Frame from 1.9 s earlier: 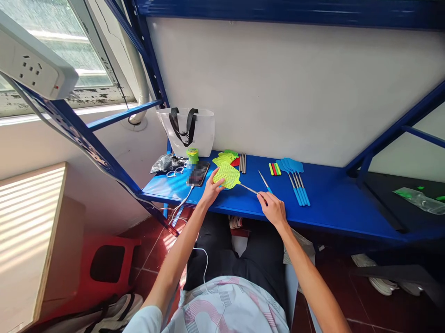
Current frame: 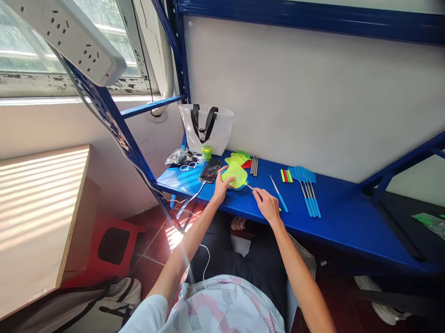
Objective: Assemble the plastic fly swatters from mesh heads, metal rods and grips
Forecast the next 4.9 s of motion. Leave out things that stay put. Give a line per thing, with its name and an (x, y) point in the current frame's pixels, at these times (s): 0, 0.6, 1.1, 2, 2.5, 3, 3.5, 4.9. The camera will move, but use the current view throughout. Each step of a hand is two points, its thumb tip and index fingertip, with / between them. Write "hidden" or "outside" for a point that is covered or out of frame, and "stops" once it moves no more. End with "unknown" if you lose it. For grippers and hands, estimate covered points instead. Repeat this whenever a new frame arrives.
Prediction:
lime green mesh swatter head: (235, 176) (249, 166) (260, 172) stops
telescopic metal rod with lime green grip: (257, 193) (275, 195) (272, 196) stops
blue mesh swatter head: (244, 183) (244, 183) (244, 183) (237, 176) (233, 172) (240, 174) (239, 174) (241, 177)
telescopic metal rod with blue grip: (279, 194) (279, 194) (279, 194) (279, 193) (281, 195) (266, 195) (267, 194) (269, 198)
left hand: (236, 176)/(229, 165) (240, 178)/(236, 170) (237, 186)/(235, 178) unknown
right hand: (255, 192)/(252, 189) (266, 200)/(264, 199) (264, 200)/(260, 195) (279, 197)/(279, 200) (283, 196)/(279, 194) (269, 198)/(266, 195) stops

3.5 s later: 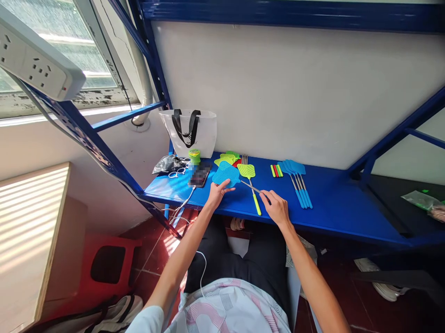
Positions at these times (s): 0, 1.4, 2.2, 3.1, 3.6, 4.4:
blue mesh swatter head: (226, 175) (230, 178) (235, 169) (255, 170) stops
left hand: (231, 180)/(224, 183) (237, 184)/(235, 186) (235, 181)/(235, 181) (244, 194)/(247, 193) (233, 190)/(233, 184) (233, 190)/(234, 184)

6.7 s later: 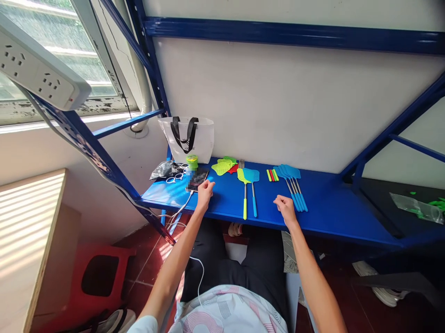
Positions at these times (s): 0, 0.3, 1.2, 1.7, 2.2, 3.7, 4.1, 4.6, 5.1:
blue mesh swatter head: (251, 175) (251, 175) (251, 175) (251, 175) (242, 156) (198, 162) (163, 163) (163, 162) (168, 163)
telescopic metal rod with blue grip: (254, 199) (254, 199) (254, 199) (255, 199) (263, 188) (239, 197) (235, 197) (246, 190) (247, 189)
left hand: (216, 181)/(207, 189) (228, 191)/(215, 194) (213, 185)/(197, 189) (221, 182)/(205, 190) (234, 184)/(233, 192) (222, 176)/(229, 184) (192, 167)/(198, 178) (193, 165)/(201, 172) (199, 167)/(207, 172)
right hand: (272, 199)/(283, 206) (261, 219)/(275, 217) (257, 201)/(266, 211) (255, 203)/(260, 209) (265, 198)/(269, 204) (247, 208)/(251, 220) (261, 214)/(269, 225) (287, 206)/(287, 211) (290, 203)/(291, 204)

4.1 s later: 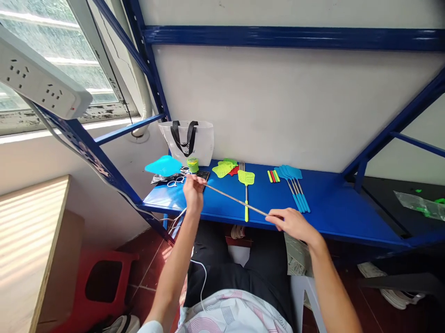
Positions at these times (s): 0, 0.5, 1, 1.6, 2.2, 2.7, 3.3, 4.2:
blue mesh swatter head: (164, 166) (164, 166) (169, 167) (145, 167) (159, 167) (209, 178) (219, 179) (180, 170)
telescopic metal rod with blue grip: (236, 200) (247, 193) (248, 191) (246, 192) (240, 196) (250, 200) (248, 200) (245, 191)
left hand: (192, 171)/(199, 181) (194, 168)/(202, 175) (200, 170)/(208, 175) (178, 167)/(187, 179) (186, 169)/(196, 177) (238, 186)/(247, 189) (247, 193)/(254, 196) (201, 173)/(207, 180)
right hand: (263, 216)/(271, 227) (289, 208)/(289, 213) (292, 205)/(293, 206) (306, 209)/(305, 211) (289, 214)/(287, 215) (263, 206)/(260, 207) (253, 203)/(249, 206) (279, 202)/(278, 204)

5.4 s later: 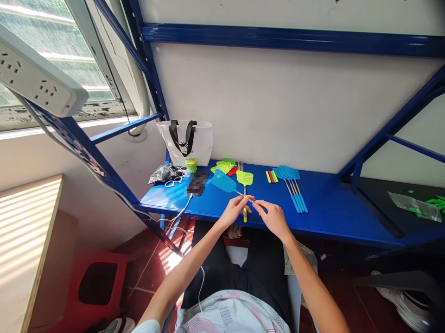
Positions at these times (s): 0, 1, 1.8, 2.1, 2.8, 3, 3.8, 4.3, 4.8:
lime green mesh swatter head: (245, 178) (245, 178) (245, 178) (245, 178) (245, 178) (245, 178) (238, 181) (221, 178) (199, 176)
telescopic metal rod with lime green grip: (245, 207) (245, 207) (245, 207) (245, 207) (245, 207) (245, 207) (251, 208) (249, 204) (248, 196)
blue mesh swatter head: (223, 181) (184, 167) (223, 188) (221, 180) (254, 177) (254, 175) (258, 175) stops
telescopic metal rod with blue grip: (250, 201) (248, 193) (250, 205) (249, 204) (264, 199) stops
left hand: (251, 198)/(255, 199) (202, 174)/(211, 177) (247, 196)/(256, 197) (245, 194)/(251, 194) (250, 210)/(249, 206) (252, 213)/(248, 211) (239, 194)/(238, 202) (241, 191)/(246, 193) (221, 180)/(226, 186)
right hand: (254, 203)/(251, 205) (279, 206)/(278, 213) (252, 204)/(249, 210) (250, 207)/(249, 207) (264, 201)/(267, 209) (262, 202)/(267, 205) (251, 209)/(254, 213) (251, 207)/(249, 204) (261, 202)/(259, 208)

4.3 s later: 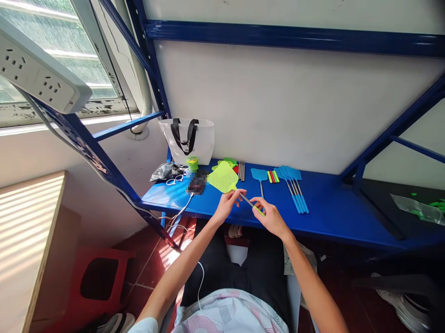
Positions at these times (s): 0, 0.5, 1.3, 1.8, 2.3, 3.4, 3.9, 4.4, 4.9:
lime green mesh swatter head: (222, 177) (201, 174) (166, 165) (200, 177) (214, 176) (180, 167) (222, 188) (210, 175) (217, 183)
telescopic metal rod with lime green grip: (250, 203) (248, 195) (242, 189) (252, 197) (246, 201) (248, 192) (253, 204) (247, 199) (252, 201)
left hand: (242, 190)/(247, 193) (222, 179)/(227, 185) (190, 168)/(197, 175) (227, 184)/(234, 190) (242, 192)/(248, 198) (203, 172)/(211, 181) (249, 196)/(257, 202) (237, 186)/(245, 192) (246, 191)/(252, 200)
right hand: (252, 207)/(249, 203) (262, 202)/(260, 208) (279, 201)/(276, 202) (268, 204)/(264, 204) (250, 203)/(245, 207) (281, 204)/(277, 203) (256, 206)/(251, 203) (252, 205)/(247, 198) (254, 203)/(252, 203)

